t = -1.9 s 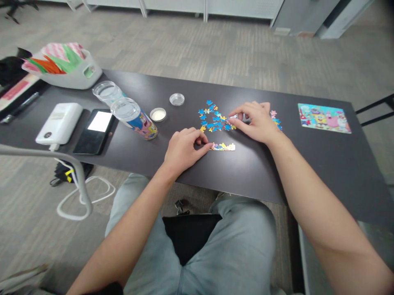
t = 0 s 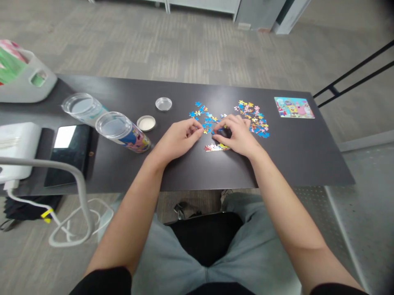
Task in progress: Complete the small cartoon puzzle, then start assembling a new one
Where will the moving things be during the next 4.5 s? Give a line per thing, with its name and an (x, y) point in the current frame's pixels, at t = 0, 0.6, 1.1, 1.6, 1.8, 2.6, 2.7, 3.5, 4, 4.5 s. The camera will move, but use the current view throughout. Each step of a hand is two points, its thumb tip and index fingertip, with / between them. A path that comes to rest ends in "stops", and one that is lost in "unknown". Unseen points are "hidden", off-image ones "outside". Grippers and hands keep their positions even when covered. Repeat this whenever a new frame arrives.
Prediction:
red and blue puzzle piece: (204, 131) (206, 146) stops
blue puzzle piece: hidden hidden hidden hidden hidden hidden hidden (188, 126) (191, 131) (194, 142)
left hand: (203, 132)/(201, 135) (205, 142)/(198, 145) (202, 144)/(196, 149) (199, 141)/(195, 144) (193, 138)/(193, 135) (194, 136)/(196, 130) (194, 137)/(197, 129) (187, 130)/(189, 124) (187, 135)/(188, 131) (193, 146)/(192, 141)
right hand: (214, 136)/(215, 133) (209, 147)/(207, 138) (209, 150)/(209, 147) (210, 150)/(211, 145) (221, 148)/(224, 141) (234, 145)/(235, 140) (232, 142)/(233, 138) (224, 135)/(224, 133) stops

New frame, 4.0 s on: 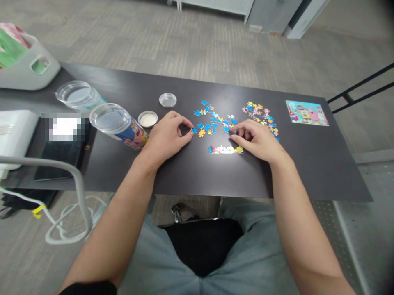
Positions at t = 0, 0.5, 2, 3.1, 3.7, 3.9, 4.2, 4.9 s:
blue puzzle piece: (195, 130) (197, 143) (211, 150) stops
yellow and blue corner puzzle piece: hidden hidden hidden hidden hidden (220, 121) (219, 124) (209, 132)
left hand: (190, 134)/(191, 130) (195, 147)/(195, 141) (196, 138)/(201, 134) (195, 138)/(193, 135) (192, 142)/(194, 134) (192, 142)/(194, 133) (193, 141)/(194, 132) (208, 137)/(208, 130)
right hand: (230, 138)/(229, 134) (230, 138)/(229, 134) (217, 153)/(212, 152) (242, 126)/(239, 123) (224, 122)/(222, 117) (222, 124)/(222, 123) (220, 128)/(221, 124) (203, 131)/(210, 125)

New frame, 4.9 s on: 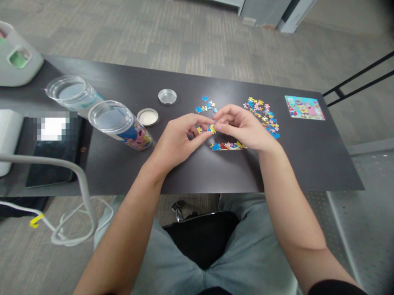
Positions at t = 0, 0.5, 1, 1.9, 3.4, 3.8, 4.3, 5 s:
yellow and blue corner puzzle piece: (212, 129) (199, 144) (197, 146) (202, 146) (205, 147) stops
yellow, red and blue puzzle piece: hidden hidden (213, 106) (208, 143) (211, 145) stops
left hand: (212, 134)/(212, 127) (200, 150)/(199, 145) (197, 151)/(197, 147) (200, 152)/(199, 145) (203, 152)/(201, 146) (204, 152)/(201, 146) (203, 152)/(201, 146) (205, 150)/(202, 144)
right hand: (208, 128)/(213, 122) (225, 104)/(222, 103) (215, 108)/(216, 104) (204, 149)/(211, 143) (210, 154)/(214, 146) (209, 154)/(213, 146) (208, 154)/(211, 145) (212, 149)/(213, 145)

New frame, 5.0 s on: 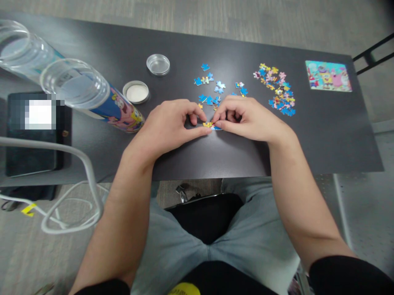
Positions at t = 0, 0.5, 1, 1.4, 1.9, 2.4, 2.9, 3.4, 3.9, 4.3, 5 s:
yellow puzzle piece: (201, 107) (200, 107) (200, 108) (200, 108) (199, 110) (202, 120) (204, 125) (205, 124) (200, 123) (198, 123) (193, 127)
yellow and blue corner puzzle piece: (207, 125) (204, 128) (201, 131) (199, 134) stops
yellow, red and blue puzzle piece: (213, 125) (212, 126) (211, 128) (205, 132) stops
left hand: (206, 131)/(203, 124) (206, 126)/(202, 122) (206, 128)/(202, 122) (204, 114)/(199, 111) (201, 116)/(197, 109) (209, 117)/(202, 117) (208, 121)/(202, 122) (210, 126)/(202, 121) (208, 132)/(198, 121) (205, 133)/(196, 120) (205, 122)/(196, 116)
right hand: (214, 130)/(215, 125) (214, 132)/(216, 126) (214, 132)/(215, 126) (231, 115)/(236, 112) (249, 128)/(254, 122) (239, 131)/(242, 120) (232, 131)/(237, 123) (236, 128)/(240, 121) (243, 133)/(250, 125) (242, 128)/(249, 120) (235, 103)/(234, 98)

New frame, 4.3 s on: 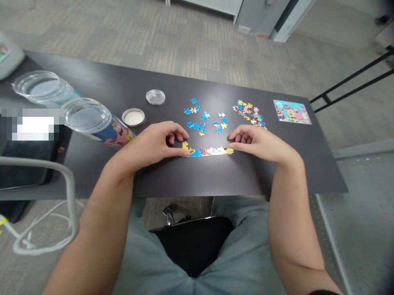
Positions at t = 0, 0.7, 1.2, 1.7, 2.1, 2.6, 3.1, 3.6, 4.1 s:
yellow and light blue puzzle piece: (193, 110) (193, 110) (193, 110) (194, 115) (191, 123) (181, 134) (179, 143) stops
left hand: (191, 154)/(185, 142) (191, 145)/(185, 139) (182, 131)/(185, 132) (182, 132)/(186, 132) (181, 132)/(186, 131) (182, 150)/(182, 138) (183, 152)/(181, 139) (182, 152)/(181, 139) (181, 143)/(184, 134)
right hand: (222, 151)/(230, 144) (219, 129)/(218, 126) (199, 118)/(195, 114) (194, 121)/(197, 115) (184, 128)/(194, 121) (176, 138)/(185, 131) (177, 144)/(181, 138) (179, 145)/(183, 140) (186, 112)/(196, 113)

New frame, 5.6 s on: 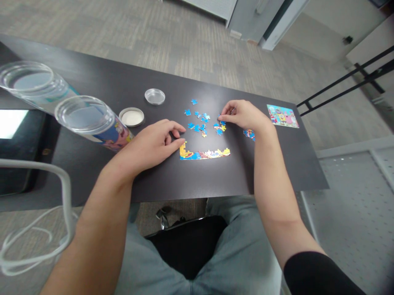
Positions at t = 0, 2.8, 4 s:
light blue puzzle piece: (206, 118) (205, 116) (183, 140)
right hand: (218, 121)/(223, 119) (202, 121)/(205, 111) (183, 135)/(180, 130)

